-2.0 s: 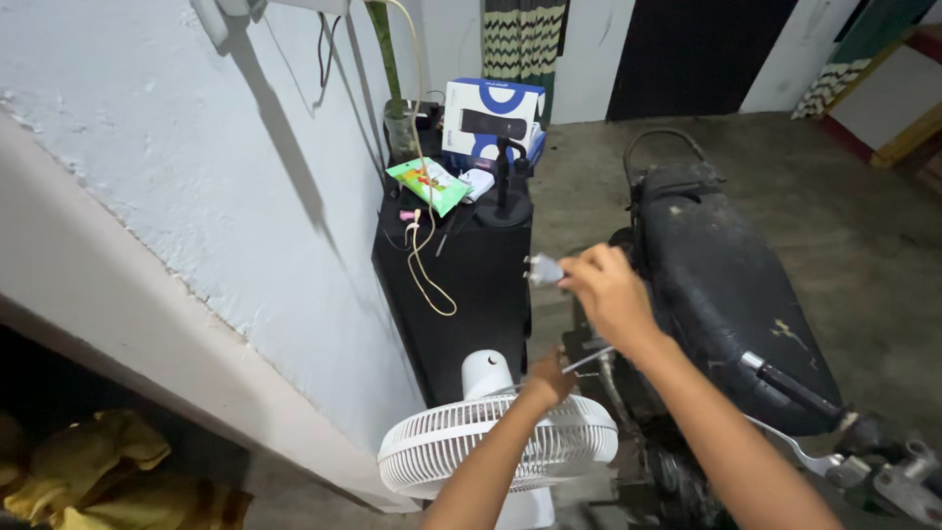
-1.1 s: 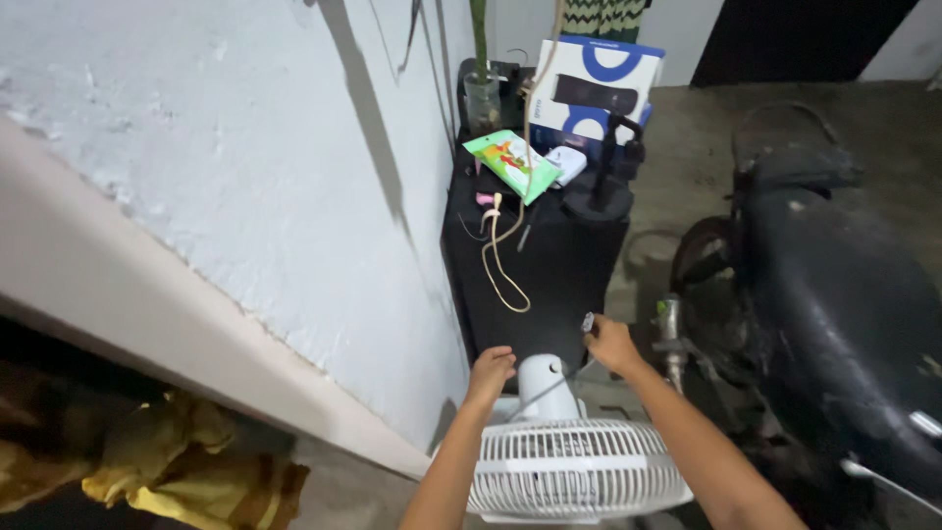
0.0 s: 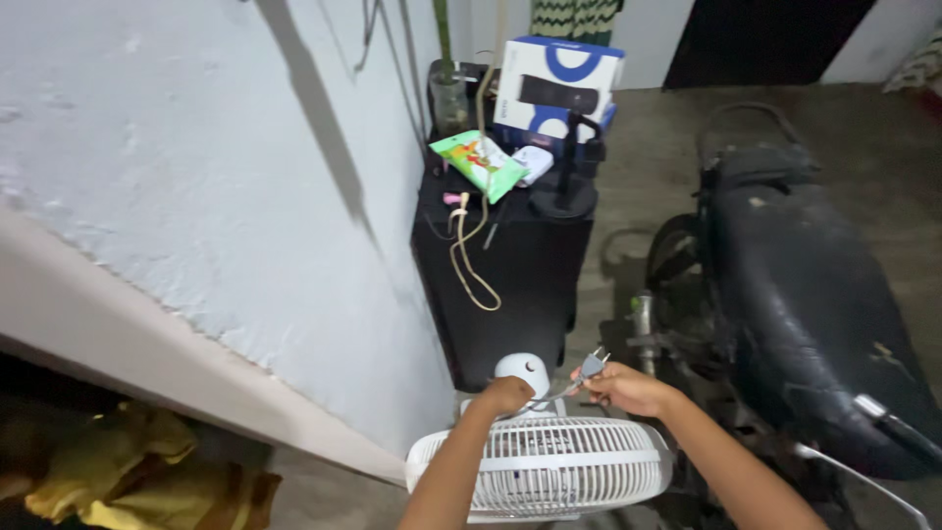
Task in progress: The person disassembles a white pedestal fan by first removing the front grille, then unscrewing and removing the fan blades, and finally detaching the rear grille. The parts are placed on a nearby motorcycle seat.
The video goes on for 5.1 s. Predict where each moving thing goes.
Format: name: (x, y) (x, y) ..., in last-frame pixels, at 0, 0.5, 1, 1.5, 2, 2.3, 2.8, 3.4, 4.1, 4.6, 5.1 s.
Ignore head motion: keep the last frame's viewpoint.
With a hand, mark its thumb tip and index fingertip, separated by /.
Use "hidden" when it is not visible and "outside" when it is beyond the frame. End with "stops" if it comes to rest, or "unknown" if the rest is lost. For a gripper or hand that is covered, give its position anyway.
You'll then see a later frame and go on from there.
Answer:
grey power plug with cord: (592, 365) (607, 382) (562, 395) (568, 396) (568, 402) (571, 397) hidden hidden hidden hidden hidden
black-handled screwdriver: (495, 225) (495, 225) (495, 225) (495, 225) (495, 225) (495, 225) (495, 225) (498, 223) (552, 250) (610, 389) (591, 478)
left hand: (533, 394)/(536, 396) (543, 402)/(549, 396) (532, 400)/(539, 386) (529, 397)/(531, 382) (527, 399)/(528, 383) (525, 390)/(529, 376) (515, 335)/(512, 316) (486, 273)/(483, 256) (499, 304)/(506, 277) (623, 434)/(609, 406) (600, 491)/(619, 518)
right hand: (585, 381)/(574, 380) (600, 389)/(614, 371) (563, 396)/(559, 389) (579, 395)/(570, 397) (572, 413)/(569, 410) (573, 412)/(568, 397) (536, 338)/(530, 328) (493, 237)/(487, 246) (565, 298)/(558, 302) (645, 385)/(625, 374) (631, 438)/(615, 463)

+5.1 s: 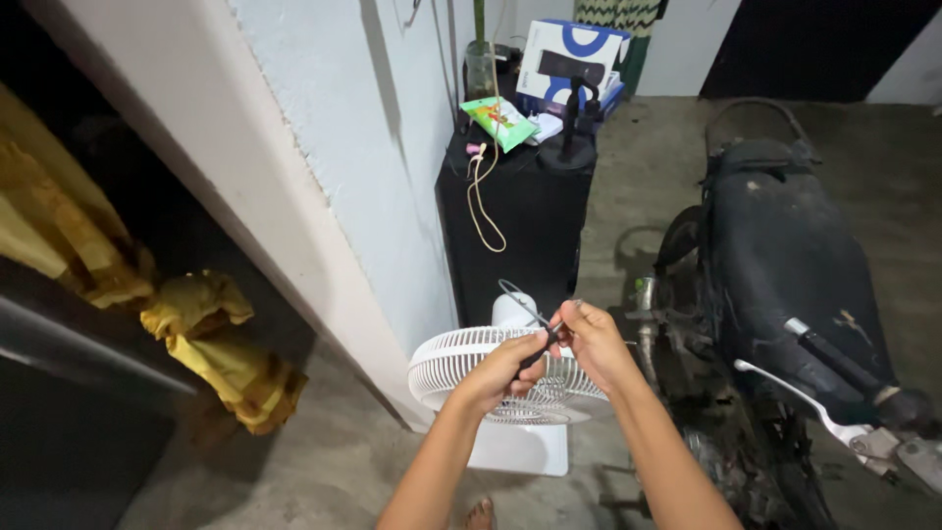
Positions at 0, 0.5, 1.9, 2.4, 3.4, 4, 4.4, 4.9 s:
black-handled screwdriver: (542, 346) (522, 350) (444, 325) (459, 340) (471, 349) (487, 367) (487, 376) (547, 377)
left hand: (539, 334)/(551, 357) (518, 341)/(524, 366) (450, 331)/(462, 317) (468, 347)/(471, 333) (481, 358)/(478, 341) (495, 379)/(493, 359) (498, 387)/(492, 365) (488, 372)/(488, 359)
right hand: (569, 303)/(556, 323) (556, 304)/(540, 319) (487, 325)/(473, 316) (498, 343)/(491, 334) (523, 352)/(511, 344) (537, 349)/(532, 346) (522, 367)/(518, 356) (548, 385)/(553, 369)

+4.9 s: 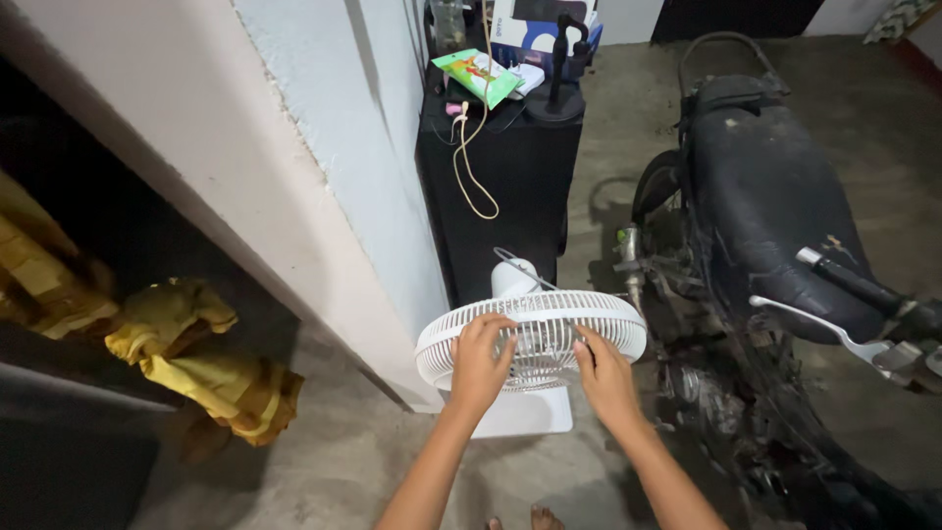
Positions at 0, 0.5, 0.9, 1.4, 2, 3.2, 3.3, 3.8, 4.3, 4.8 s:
white pedestal fan: (531, 346) (531, 346) (531, 346) (531, 346) (530, 385) (528, 390) (529, 388) (539, 389) (542, 384) (552, 383)
black-handled screwdriver: (580, 337) (595, 336) (583, 331) (577, 333) (566, 360) (556, 353) (555, 351) (547, 339) (607, 350) (655, 359)
left hand: (514, 342)/(512, 329) (546, 320)/(546, 302) (551, 332)/(542, 299) (553, 330)/(545, 303) (547, 354)/(545, 326) (542, 360)/(534, 324) (540, 363)/(533, 325) (540, 373)/(526, 348) (547, 369)/(529, 343) (559, 371)/(533, 348)
right hand: (578, 345)/(579, 328) (582, 343)/(572, 324) (577, 340)/(563, 317) (573, 339)/(563, 320) (565, 367)/(563, 355) (556, 362)/(556, 354) (559, 354)/(555, 345) (563, 344)/(558, 329) (678, 376)/(683, 358) (652, 366)/(657, 349)

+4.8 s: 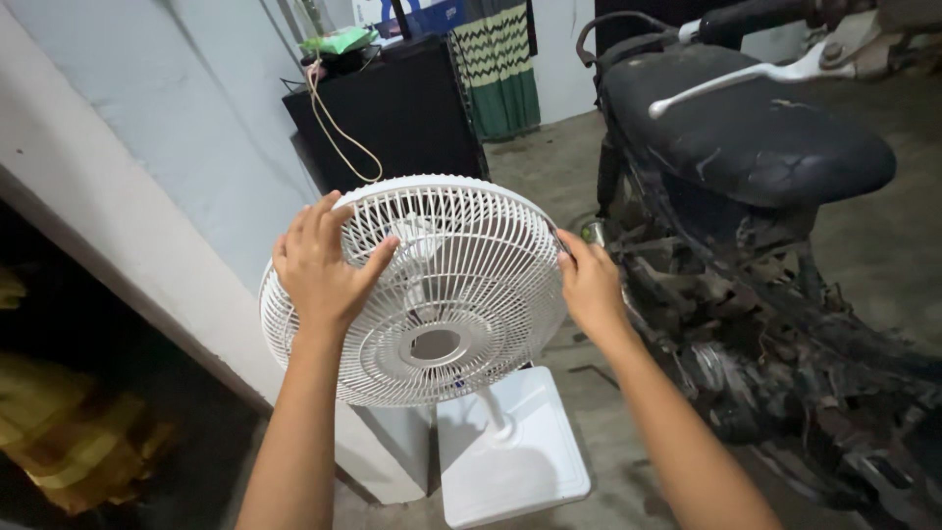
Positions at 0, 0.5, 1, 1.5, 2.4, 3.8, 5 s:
white pedestal fan: (424, 297) (415, 298) (407, 292) (409, 294) (409, 286) (427, 281) (424, 283)
black-handled screwdriver: (564, 244) (557, 241) (550, 237) (550, 230) (580, 297) (576, 307) hidden
left hand: (395, 241)/(349, 212) (512, 203)/(481, 155) (531, 267)/(517, 193) (527, 273)/(525, 204) (517, 270)/(521, 201) (540, 240)/(513, 197) (548, 232)/(514, 195)
right hand: (562, 255)/(562, 232) (558, 261)/(558, 229) (553, 257)/(551, 226) (553, 245)/(552, 221) (573, 299)/(572, 279) (563, 301)/(563, 290) (571, 308)/(568, 295)

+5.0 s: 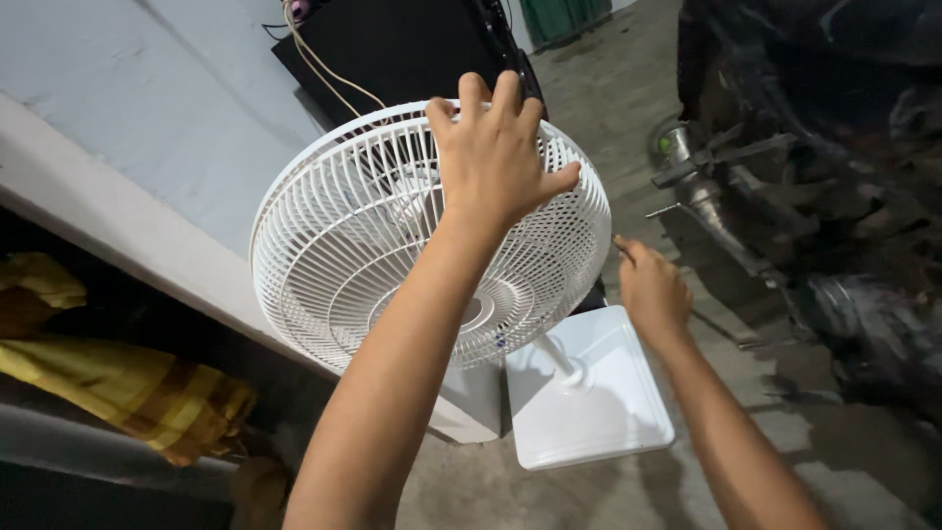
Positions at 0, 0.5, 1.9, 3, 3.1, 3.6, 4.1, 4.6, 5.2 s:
white pedestal fan: (431, 243) (435, 249) (441, 249) (422, 255) (427, 253) (406, 259) (355, 285) (363, 276) (365, 267)
black-handled screwdriver: hidden (638, 258) hidden (627, 216) (597, 205) (587, 194) (302, 190) (224, 197) (215, 197)
left hand: (571, 168)/(521, 120) (586, 175)/(541, 128) (594, 209)/(544, 132) (594, 159)/(557, 124) (545, 122)/(527, 60) (302, 304)/(223, 268) (366, 317)/(257, 266) (359, 313)/(260, 266) (356, 306)/(258, 264)
right hand: (625, 258)/(621, 241) (626, 258)/(617, 248) (670, 265)/(633, 242) (596, 219)/(606, 192) (545, 226)/(590, 164) (540, 222)/(582, 185) (304, 221)/(310, 170) (266, 212)/(262, 193) (258, 202)/(242, 187)

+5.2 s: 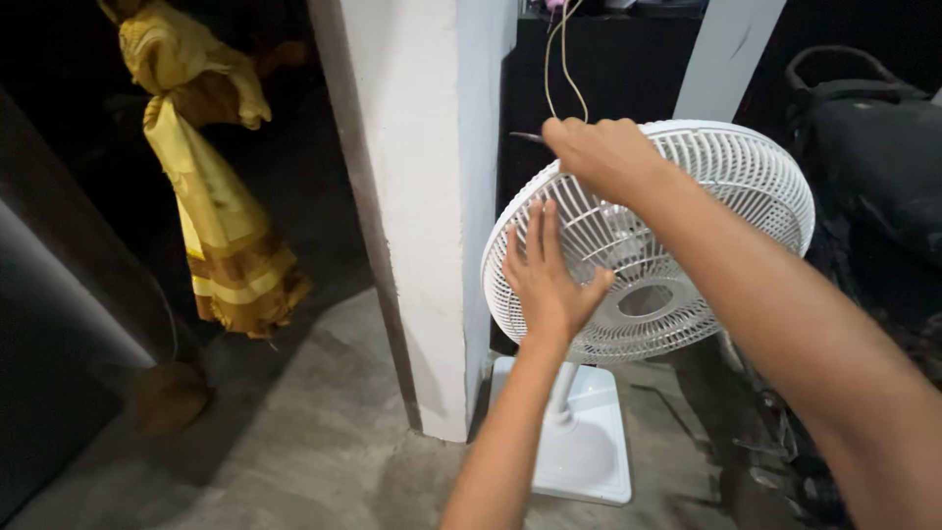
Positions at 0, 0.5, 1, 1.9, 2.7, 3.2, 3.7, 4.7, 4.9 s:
black-handled screwdriver: (534, 138) (536, 187) (528, 236) (535, 265) (551, 258) (557, 236) (575, 240) (561, 228) (559, 225)
left hand: (604, 274)/(550, 205) (501, 227)/(502, 210) (517, 248)/(505, 216) (535, 263)/(513, 216) (553, 276)/(513, 211) (554, 271)/(508, 210) (538, 241)/(527, 224) (526, 230)/(522, 226) (525, 233)/(520, 222)
right hand: (566, 159)/(567, 142) (552, 204)/(555, 186) (551, 260)/(538, 238) (534, 276)/(535, 253) (547, 268)/(551, 248) (557, 264)/(556, 244) (592, 257)/(582, 237) (586, 250)/(582, 244) (589, 249)/(586, 241)

